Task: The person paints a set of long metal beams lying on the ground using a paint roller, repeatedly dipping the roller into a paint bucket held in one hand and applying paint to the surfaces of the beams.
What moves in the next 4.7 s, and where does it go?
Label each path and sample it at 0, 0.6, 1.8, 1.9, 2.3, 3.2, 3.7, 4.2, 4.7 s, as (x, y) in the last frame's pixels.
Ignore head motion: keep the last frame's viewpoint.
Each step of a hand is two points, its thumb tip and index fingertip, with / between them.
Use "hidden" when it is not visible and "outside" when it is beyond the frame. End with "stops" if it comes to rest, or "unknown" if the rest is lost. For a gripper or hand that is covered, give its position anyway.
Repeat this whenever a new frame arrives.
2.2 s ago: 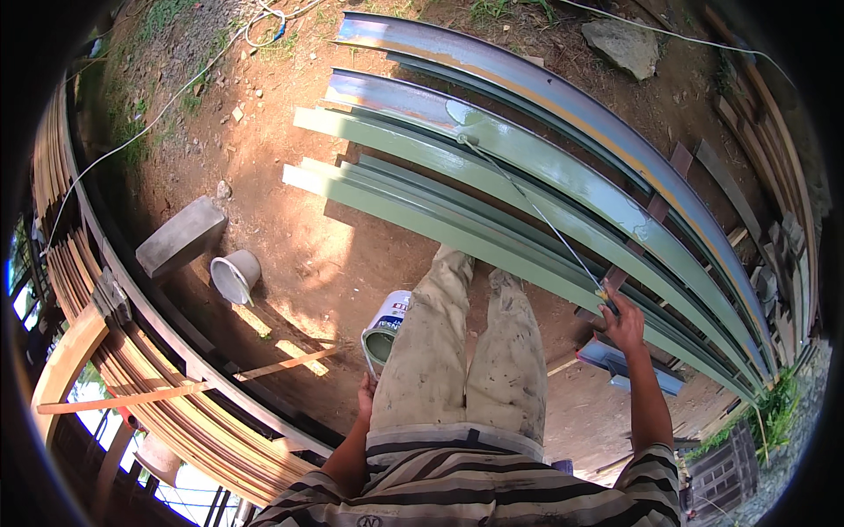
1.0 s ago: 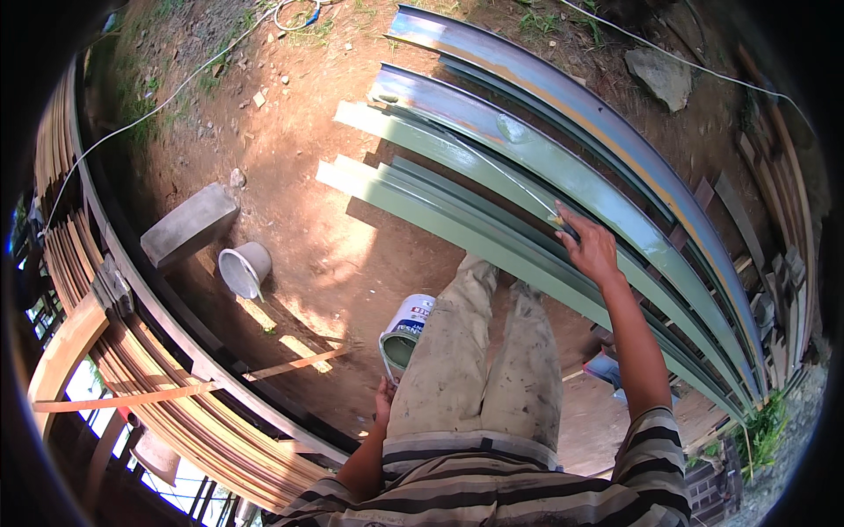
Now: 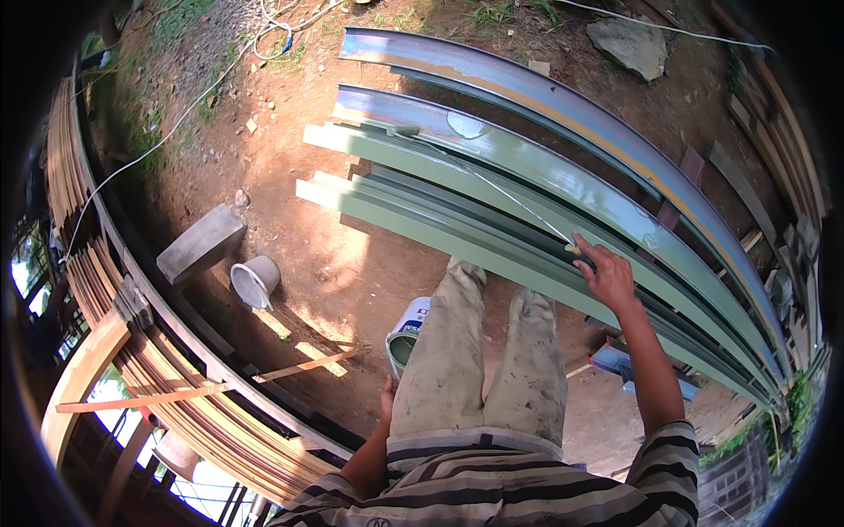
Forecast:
long-handled paint roller: (501, 191) (525, 189) (403, 149) (415, 159) (405, 158) (572, 232) (650, 301) (685, 337) (646, 294)
white paint bucket with blue label: (409, 336) (414, 338) (410, 351) (412, 356) (413, 379) (411, 348) (448, 370) (448, 362) (457, 364)
left hand: (390, 376)/(410, 375) (390, 380)/(413, 377) (392, 387)/(407, 390) (395, 389)/(411, 391) (397, 406)/(414, 403) (388, 383)/(406, 381) (423, 390)/(440, 388) (418, 385)/(432, 383) (425, 387)/(438, 390)
right hand: (578, 262)/(573, 230) (580, 270)/(585, 240) (468, 219)/(473, 191) (481, 231)/(486, 203) (465, 227)/(472, 199) (592, 311)/(605, 291) (641, 365)/(654, 350) (655, 392)/(666, 384) (638, 369)/(652, 356)

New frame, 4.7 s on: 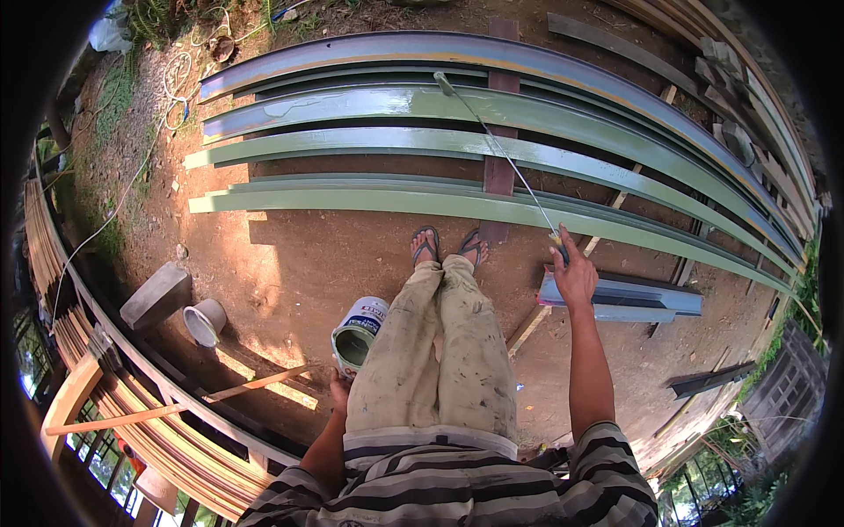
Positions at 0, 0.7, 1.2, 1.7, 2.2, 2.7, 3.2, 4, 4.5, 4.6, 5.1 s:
long-handled paint roller: (509, 159) (529, 179) (652, 196) (635, 179) (660, 191) (717, 221) (630, 189) (524, 167) (550, 164) (522, 164) (474, 185)
white paint bucket with blue label: (359, 333) (346, 322) (357, 296) (360, 292) (374, 294) (394, 272) (377, 264) (309, 286) (322, 286) (323, 289) (322, 306)
left hand: (330, 365)/(345, 365) (311, 347)/(332, 353) (313, 329)/(333, 338) (320, 313)/(339, 326) (332, 306)/(351, 322) (338, 298)/(359, 321) (317, 285)/(339, 309) (272, 290)/(300, 301) (276, 309)/(292, 325) (278, 311)/(295, 327) (294, 323)/(310, 323)
right hand: (559, 256)/(568, 232) (474, 262)/(500, 251) (607, 208)/(618, 211) (584, 208)/(599, 213) (615, 223)/(631, 224) (690, 223)/(692, 225) (576, 238)/(593, 232) (448, 229)/(477, 223) (466, 210)/(494, 209) (441, 225)/(471, 220) (484, 294)/(499, 281)

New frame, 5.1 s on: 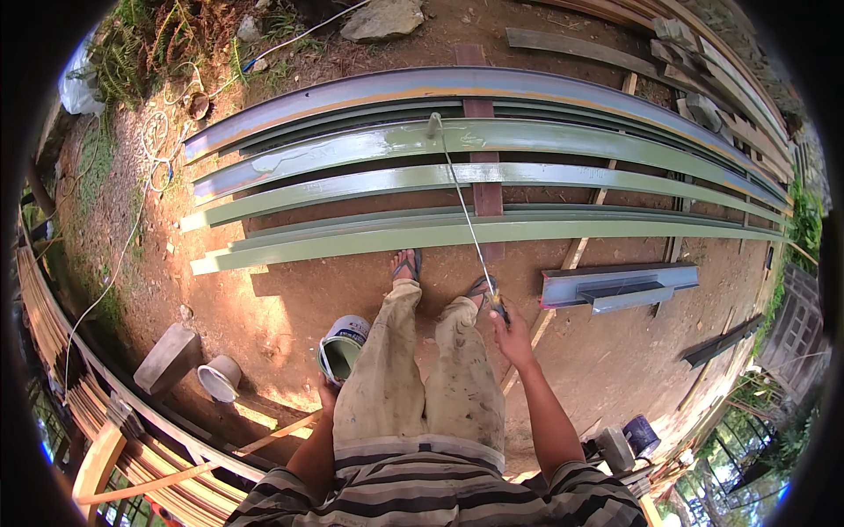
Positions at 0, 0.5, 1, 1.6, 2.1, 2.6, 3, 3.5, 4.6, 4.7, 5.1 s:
long-handled paint roller: (466, 213) (449, 161) (428, 151) (582, 156) (403, 149) (401, 160) (368, 160) (284, 169) (577, 169) (592, 173) (656, 194)
white paint bucket with blue label: (343, 349) (358, 343) (408, 346) (434, 353) (420, 341) (395, 331) (388, 324) (394, 325) (417, 336) stops
left hand: (319, 370)/(334, 367) (340, 374)/(356, 378) (393, 389)/(413, 385) (420, 396)/(443, 387) (402, 390)/(427, 386) (378, 384)/(404, 379) (370, 380)/(395, 374) (376, 379)/(401, 374) (398, 383)/(424, 369) stops
right hand: (494, 311)/(504, 297) (541, 207)/(533, 182) (499, 164)/(477, 152) (664, 174)/(647, 154) (490, 157)/(466, 142) (508, 162)/(478, 142) (474, 161)/(445, 141) (369, 170)/(347, 158) (653, 196)/(640, 176) (665, 199)/(653, 180) (713, 227)/(705, 209)

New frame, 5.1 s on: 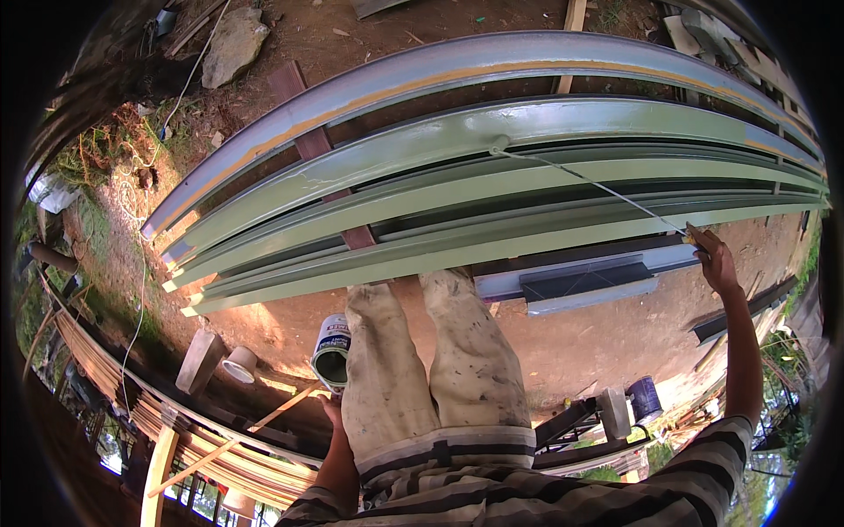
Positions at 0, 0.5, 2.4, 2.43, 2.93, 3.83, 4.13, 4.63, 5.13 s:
long-handled paint roller: (607, 190) (623, 180) (239, 259) (230, 264) (224, 301) (182, 308) (179, 312) (173, 313) (171, 316)
left hand: (314, 393)/(339, 379) (318, 395)/(342, 381) (341, 396)/(355, 384) (340, 395)/(354, 384) (343, 391)/(351, 382) (350, 393)/(356, 384) stops
right hand: (698, 252)/(688, 223) (715, 239)/(705, 209) (313, 303)/(281, 277) (297, 306)/(267, 282) (264, 352)/(246, 328) (212, 326)/(203, 311) (206, 325)/(196, 311) (195, 322)/(187, 310) (194, 325)/(186, 312)

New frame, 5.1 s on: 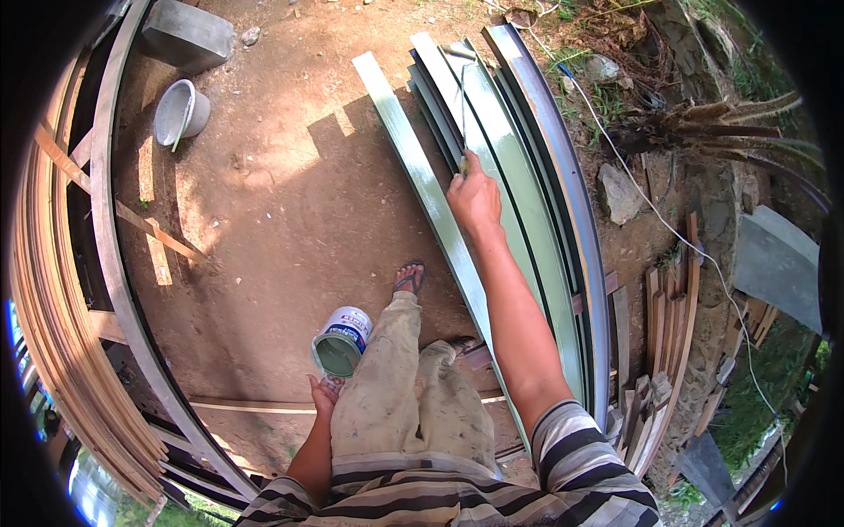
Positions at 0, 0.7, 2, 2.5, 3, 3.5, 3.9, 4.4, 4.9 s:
long-handled paint roller: (463, 109) (451, 97) (481, 171) (504, 214) (443, 115) (421, 78) (414, 59) (432, 38) (461, 38)
white paint bucket with blue label: (342, 341) (344, 346) (338, 344) (287, 320) (243, 282) (205, 200) (203, 175) (204, 204) (189, 130)
left hand: (304, 373)/(329, 378) (310, 379)/(334, 384) (300, 369)/(324, 375) (261, 328)/(285, 335) (203, 298)/(224, 304) (161, 221)/(178, 228) (153, 194)/(171, 202) (156, 208)/(172, 217) (148, 126)/(160, 137)
right hand: (460, 177)/(471, 155) (445, 160)/(457, 140) (472, 238)/(476, 219) (480, 295)/(495, 268) (416, 167)/(437, 151) (389, 132)/(409, 121) (376, 91)/(393, 91) (390, 65)/(403, 71) (410, 75)/(415, 82)

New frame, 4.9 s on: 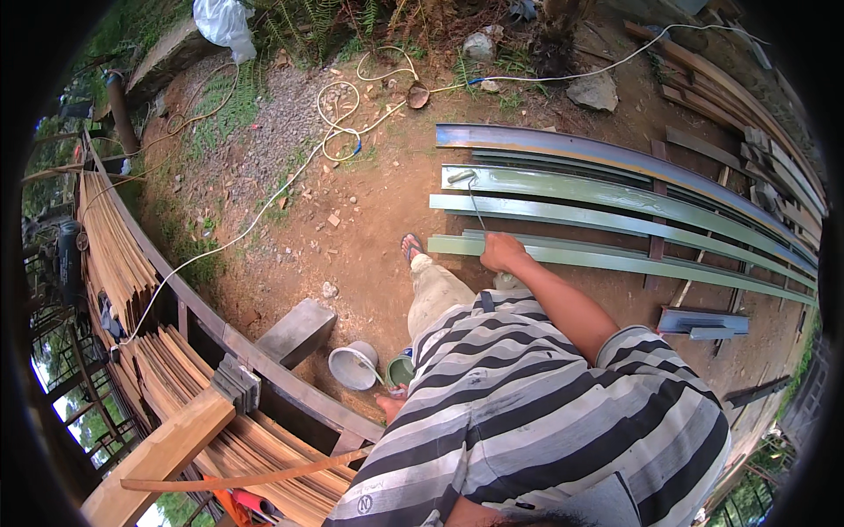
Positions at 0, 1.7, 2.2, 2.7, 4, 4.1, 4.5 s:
long-handled paint roller: (475, 204) (449, 205) (447, 209) (451, 206) (491, 198) (497, 197) (488, 197)
white paint bucket with blue label: (401, 369) (332, 275) (318, 257) (333, 267) (330, 280) (336, 289) (388, 344)
left hand: (374, 393)/(391, 389) (299, 282)/(313, 287) (289, 270)/(303, 272) (299, 279)/(314, 282) (299, 304)/(317, 305) (304, 316)/(323, 315) (347, 373)/(368, 367)
right hand: (492, 253)/(491, 245) (461, 255)/(468, 240) (457, 257)/(463, 242) (464, 254)/(471, 237) (540, 237)/(530, 222) (546, 235)/(535, 220) (532, 226)/(522, 213)

